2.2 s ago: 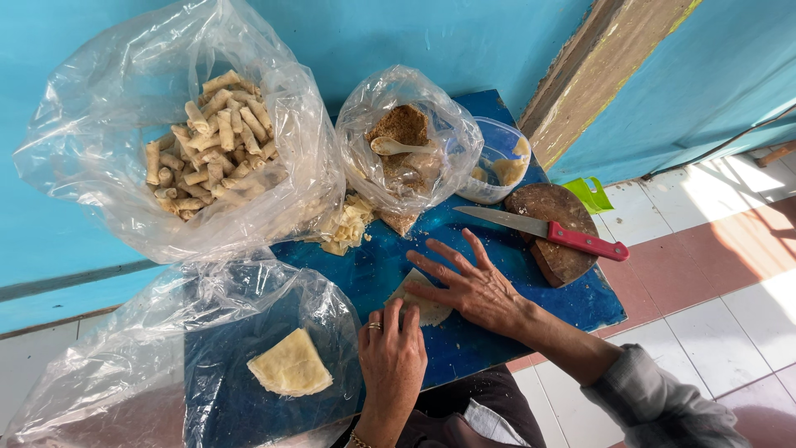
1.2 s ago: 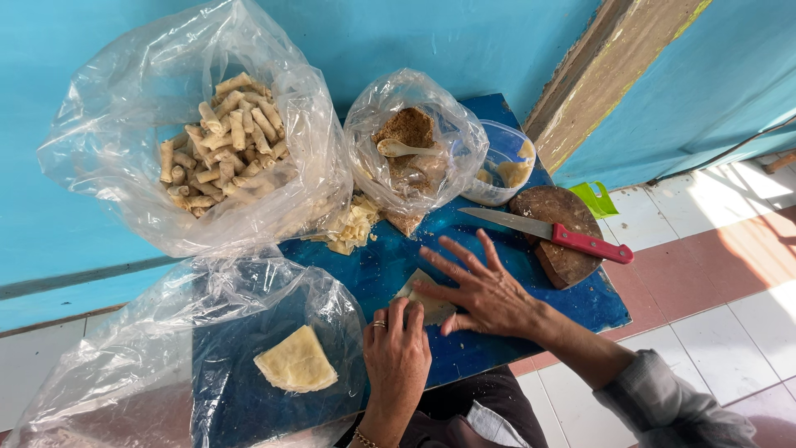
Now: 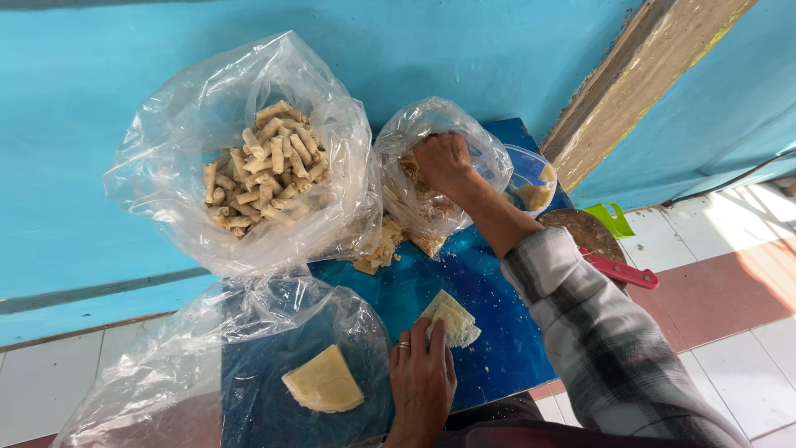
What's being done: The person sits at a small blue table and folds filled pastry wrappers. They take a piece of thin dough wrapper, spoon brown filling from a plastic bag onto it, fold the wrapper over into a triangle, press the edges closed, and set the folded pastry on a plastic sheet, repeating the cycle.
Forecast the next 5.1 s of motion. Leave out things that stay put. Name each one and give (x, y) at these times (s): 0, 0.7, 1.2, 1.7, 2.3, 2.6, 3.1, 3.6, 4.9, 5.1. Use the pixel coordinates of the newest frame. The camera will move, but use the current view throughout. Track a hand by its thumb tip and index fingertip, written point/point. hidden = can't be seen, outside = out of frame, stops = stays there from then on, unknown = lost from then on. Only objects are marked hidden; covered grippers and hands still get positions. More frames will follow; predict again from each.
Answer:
small plastic spoon: (427, 172) (429, 172) (430, 171) (430, 171) (452, 277) (448, 317) (442, 321) (444, 323) (450, 193) (441, 190)
left hand: (444, 349)/(438, 321) (437, 342)/(432, 321) (436, 337)/(433, 320) (436, 337)/(433, 321) (417, 341)/(418, 325) (424, 332)/(416, 306) (429, 337)/(418, 304) (430, 339)/(420, 306) (431, 339)/(419, 335) (430, 338)/(423, 336)
right hand: (426, 159)/(421, 149) (442, 171)/(444, 174) (421, 168)/(420, 174) (438, 172)/(441, 175) (470, 274)/(467, 272) (461, 317)/(459, 307) (465, 326)/(453, 311) (469, 327)/(456, 312) (462, 197)/(461, 194) (425, 180)/(416, 165)

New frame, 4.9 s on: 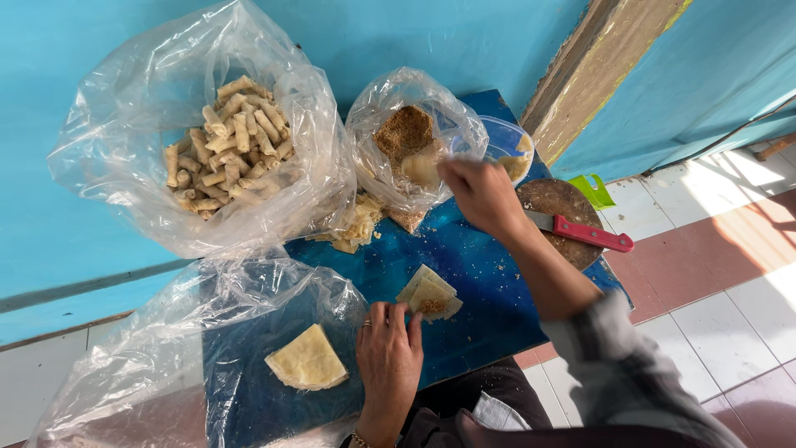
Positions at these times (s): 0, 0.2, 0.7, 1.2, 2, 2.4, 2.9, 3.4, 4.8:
small plastic spoon: (430, 168) (422, 166) (400, 160) stops
thin pastry wrapper: (427, 291) (428, 290) (426, 293) (420, 290) (415, 284) (416, 282) (416, 283) (414, 279) (417, 275)
left hand: (419, 315)/(407, 311) (418, 314)/(411, 312) (414, 317)/(408, 303) (417, 321)/(414, 297) (414, 303)/(409, 298) (411, 291)/(405, 292) (406, 293)/(404, 288) (412, 296)/(408, 289) (414, 284)/(410, 276)
right hand: (443, 172)/(442, 169) (405, 157)/(396, 142) (450, 305)/(458, 291) (432, 322)/(431, 301) (420, 298)/(419, 288) (423, 304)/(421, 293) (421, 292)/(422, 284) (416, 290)/(420, 282) (426, 281)/(423, 274)

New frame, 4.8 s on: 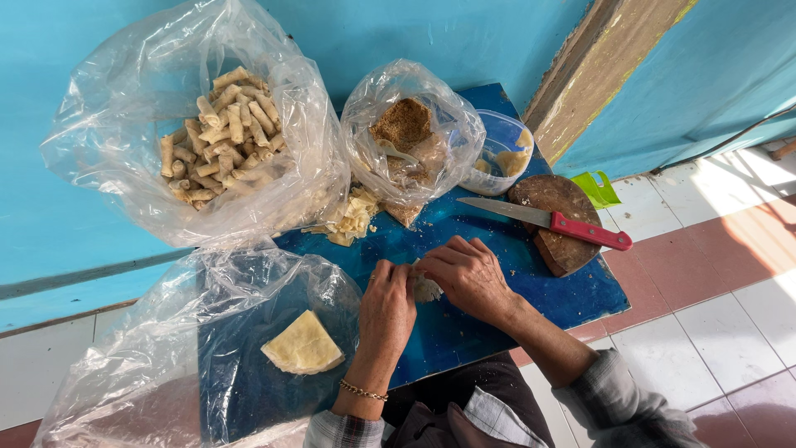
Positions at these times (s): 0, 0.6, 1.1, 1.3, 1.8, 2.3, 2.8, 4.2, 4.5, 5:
thin pastry wrapper: (414, 270) (412, 267) (418, 263) (421, 264) (343, 215) (238, 149) stops
thin pastry wrapper: (427, 289) (427, 289) (427, 289) (427, 289) (410, 301) (411, 297) (422, 315) (433, 298) stops
left hand: (412, 279)/(408, 271) (414, 264)/(408, 268) (407, 259)/(411, 258) (408, 259)/(414, 256) (411, 301)/(405, 284) (394, 282)/(391, 274) (413, 293)/(411, 289) (408, 329)/(412, 309) (411, 329)/(415, 305) (408, 335)/(410, 308)
right hand: (424, 276)/(421, 269) (420, 271)/(420, 257) (434, 279)/(430, 252) (440, 274)/(433, 244) (343, 150)/(314, 148) (426, 273)/(421, 255) (429, 290)/(419, 294) (459, 327)/(437, 302) (456, 312)/(438, 298) (513, 186)/(507, 175)

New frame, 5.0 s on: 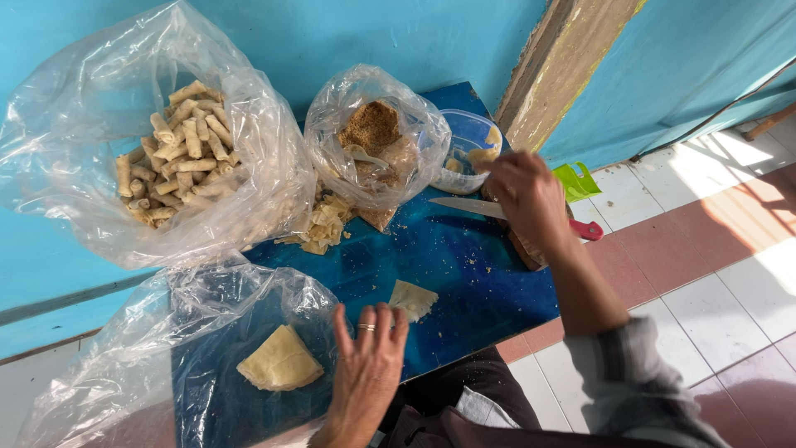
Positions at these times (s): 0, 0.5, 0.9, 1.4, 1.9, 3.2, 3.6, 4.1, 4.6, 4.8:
left hand: (395, 338)/(394, 311) (390, 335)/(393, 322) (399, 343)/(392, 328) (400, 346)/(398, 323) (400, 352)/(401, 322) (406, 347)/(405, 322) (405, 348)/(404, 321) (406, 348)/(406, 322) (412, 348)/(409, 323) (418, 349)/(412, 325)
right hand: (488, 183)/(481, 172) (468, 189)/(465, 171) (482, 197)/(477, 179) (479, 191)/(473, 174) (423, 299)/(394, 294) (423, 301)/(396, 296) (440, 295)/(415, 294) (476, 204)/(474, 188) (386, 149)/(387, 140) (391, 135)/(392, 132)

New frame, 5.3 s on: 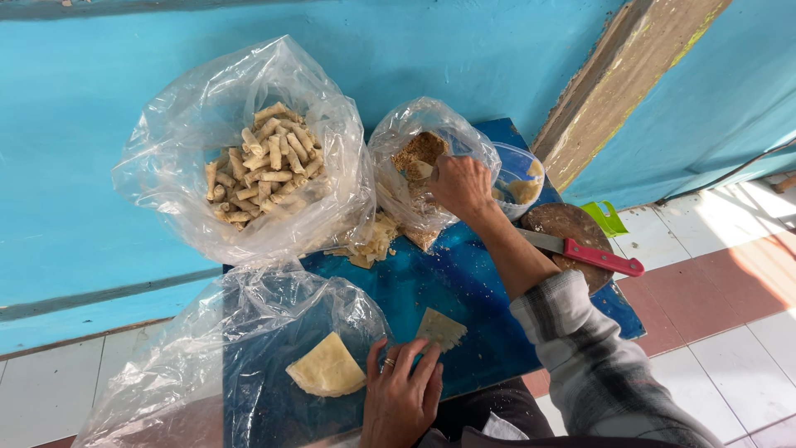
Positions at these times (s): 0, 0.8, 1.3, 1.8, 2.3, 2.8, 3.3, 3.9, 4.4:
small plastic spoon: (425, 171) (446, 323) (444, 327) (469, 316) (449, 164) (423, 176) stops
left hand: (437, 369)/(434, 349) (413, 345)/(410, 326) (419, 348)/(411, 325) (438, 347)/(431, 331) (432, 357)/(428, 341) (412, 360)/(402, 354) (410, 348)/(407, 348) (429, 361)/(425, 346) (426, 362)/(424, 345)
right hand: (440, 171)/(442, 174) (464, 315)/(462, 309) (476, 332)/(457, 313) (482, 315)/(480, 307) (460, 162)/(461, 155) (464, 339)/(472, 323) (450, 337)/(455, 330) (442, 360)/(440, 332) (433, 364)/(427, 338)

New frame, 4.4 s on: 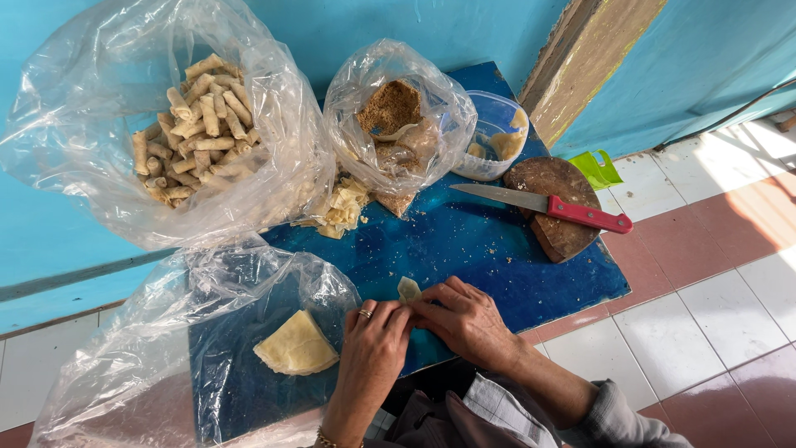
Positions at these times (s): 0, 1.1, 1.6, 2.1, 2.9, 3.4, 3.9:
left hand: (410, 325)/(408, 309) (405, 300)/(400, 302) (400, 284)/(393, 281) (401, 300)/(400, 292) (399, 295)/(398, 286) stops
right hand: (417, 328)/(410, 303) (414, 300)/(415, 291) (416, 310)/(413, 298) (410, 294)/(416, 283) (405, 290)/(413, 283) (406, 294)/(405, 284) (410, 295)/(408, 288)

